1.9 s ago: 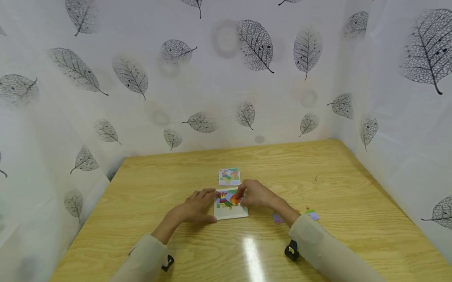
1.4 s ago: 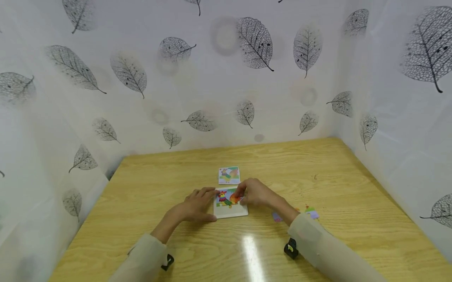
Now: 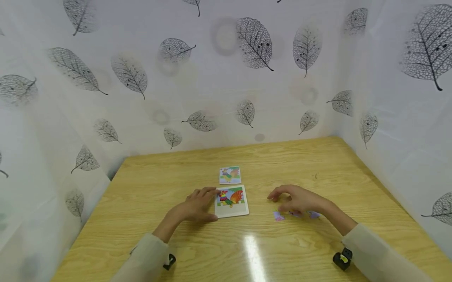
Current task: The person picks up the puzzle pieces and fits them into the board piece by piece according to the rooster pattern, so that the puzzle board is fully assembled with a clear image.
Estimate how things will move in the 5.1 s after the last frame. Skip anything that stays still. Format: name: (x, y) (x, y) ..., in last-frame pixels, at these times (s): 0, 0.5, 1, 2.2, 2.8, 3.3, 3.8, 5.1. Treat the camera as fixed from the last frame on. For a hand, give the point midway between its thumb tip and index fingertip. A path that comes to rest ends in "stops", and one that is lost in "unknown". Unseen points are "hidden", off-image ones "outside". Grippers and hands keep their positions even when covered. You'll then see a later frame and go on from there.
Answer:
purple and pink puzzle piece: (279, 216) (279, 216) (276, 215) (235, 205) (223, 209) stops
right hand: (273, 205) (278, 215) (277, 217) (236, 206) (225, 211) (223, 210) (223, 212) (251, 202)

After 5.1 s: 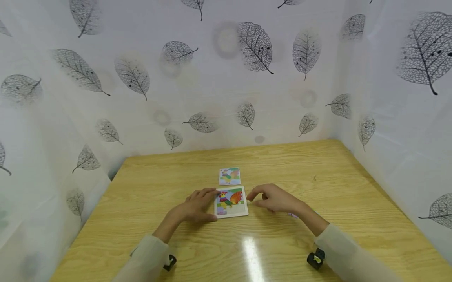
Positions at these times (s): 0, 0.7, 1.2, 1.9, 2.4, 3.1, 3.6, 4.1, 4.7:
yellow and purple puzzle piece: (294, 215) (294, 215) (293, 211) (290, 210) (277, 203) (251, 202) (237, 205) (231, 208) (229, 209)
right hand: (251, 203) (282, 203) (291, 213) (287, 212) (276, 204) (249, 204) (235, 206) (231, 211) (230, 212)

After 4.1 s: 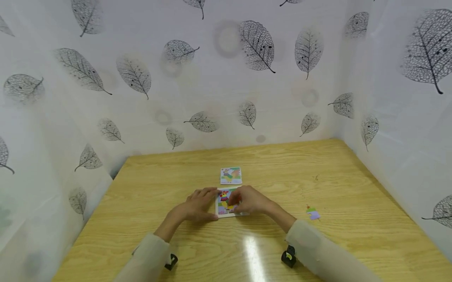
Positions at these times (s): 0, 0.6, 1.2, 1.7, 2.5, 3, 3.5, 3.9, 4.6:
green and purple puzzle piece: (314, 213) (314, 213) (314, 213) (314, 213) (314, 213) (314, 213) (314, 213) (301, 211) (275, 202)
right hand: (232, 210) (231, 211) (231, 209) (247, 197) (285, 196) (309, 210) (311, 216) (299, 211) (273, 202)

